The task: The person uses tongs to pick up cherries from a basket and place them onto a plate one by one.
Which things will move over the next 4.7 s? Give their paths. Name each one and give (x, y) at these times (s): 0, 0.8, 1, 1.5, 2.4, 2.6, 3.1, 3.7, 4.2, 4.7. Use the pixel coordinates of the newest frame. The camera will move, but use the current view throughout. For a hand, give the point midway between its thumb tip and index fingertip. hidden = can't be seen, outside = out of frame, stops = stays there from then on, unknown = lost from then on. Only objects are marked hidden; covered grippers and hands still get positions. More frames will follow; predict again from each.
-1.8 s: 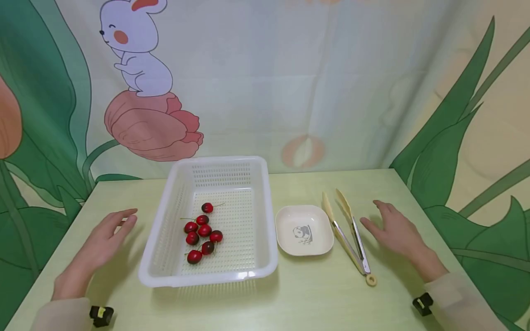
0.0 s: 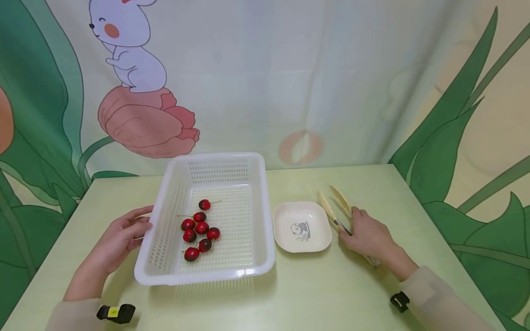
metal tongs with cream tips: (347, 227) (348, 224) (348, 223) (352, 215) (352, 207) (349, 205) (347, 200) (338, 191) (324, 187) (300, 181)
right hand: (332, 218) (332, 220) (333, 218) (335, 207) (331, 199) (329, 197) (326, 193) (319, 187) (306, 186) (286, 183)

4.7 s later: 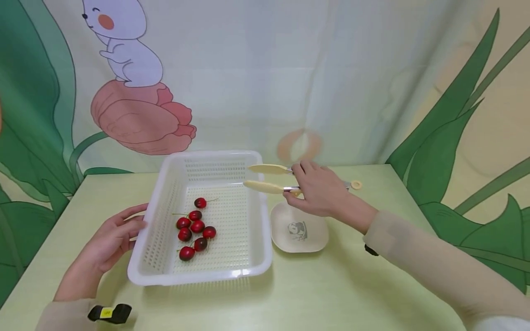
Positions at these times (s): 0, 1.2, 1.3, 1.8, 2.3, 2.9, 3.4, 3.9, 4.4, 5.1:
metal tongs with cream tips: (298, 181) (257, 172) (255, 173) (242, 183) (238, 189) (236, 194) (232, 197) (229, 199) (228, 201) (229, 196)
right hand: (283, 183) (248, 173) (245, 174) (236, 185) (232, 189) (231, 194) (229, 198) (225, 198) (224, 199) (224, 195)

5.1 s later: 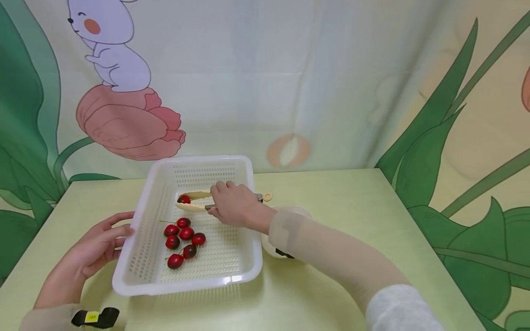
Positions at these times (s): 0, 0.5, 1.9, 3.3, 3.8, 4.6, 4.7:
metal tongs with cream tips: (219, 200) (217, 196) (247, 193) (309, 209) (315, 223) stops
red cherry: (184, 200) (177, 195) (202, 186) (269, 193) (275, 210) (278, 219) (278, 223)
right hand: (214, 199) (211, 195) (238, 191) (291, 205) (297, 219) stops

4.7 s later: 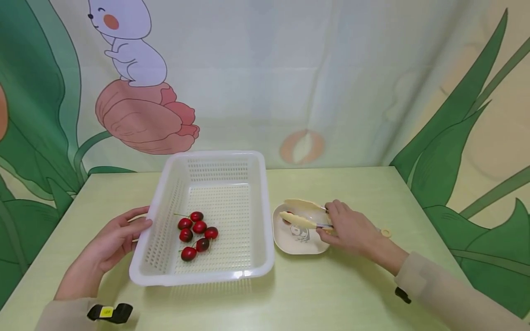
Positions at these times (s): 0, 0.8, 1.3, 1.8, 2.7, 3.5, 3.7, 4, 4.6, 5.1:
metal tongs with cream tips: (330, 221) (323, 193) (300, 191) (279, 197) (255, 205) (246, 213) (244, 214) (242, 216) (241, 218) (245, 212)
right hand: (310, 215) (304, 192) (285, 189) (267, 196) (245, 204) (239, 213) (238, 215) (238, 216) (237, 219) (238, 210)

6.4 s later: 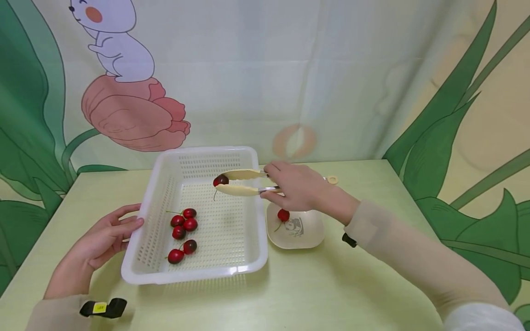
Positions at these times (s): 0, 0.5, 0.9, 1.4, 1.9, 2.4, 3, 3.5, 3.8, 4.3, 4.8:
metal tongs with cream tips: (272, 182) (297, 175) (314, 179) (328, 188) (330, 196) (324, 205) (322, 202) (320, 194) (314, 188) (298, 186) (277, 188)
red cherry: (221, 182) (245, 167) (262, 169) (277, 178) (280, 190) (277, 203) (275, 218) stops
right hand: (259, 183) (280, 177) (295, 180) (306, 187) (308, 195) (303, 203) (302, 201) (299, 191) (293, 186) (279, 185) (262, 187)

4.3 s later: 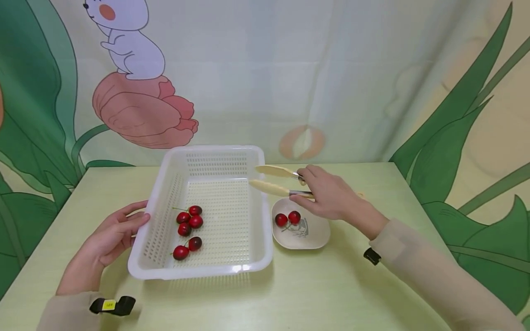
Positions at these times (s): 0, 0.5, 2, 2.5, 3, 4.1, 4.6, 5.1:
metal tongs with cream tips: (304, 187) (283, 188) (239, 205) (232, 211) (228, 213) (232, 213) (235, 210) (250, 202)
red cherry: (196, 222) (196, 222) (196, 222) (196, 222) (193, 224) (195, 223) (193, 217) (203, 206)
right hand: (285, 185) (268, 187) (231, 203) (226, 210) (222, 213) (226, 212) (227, 208) (240, 201)

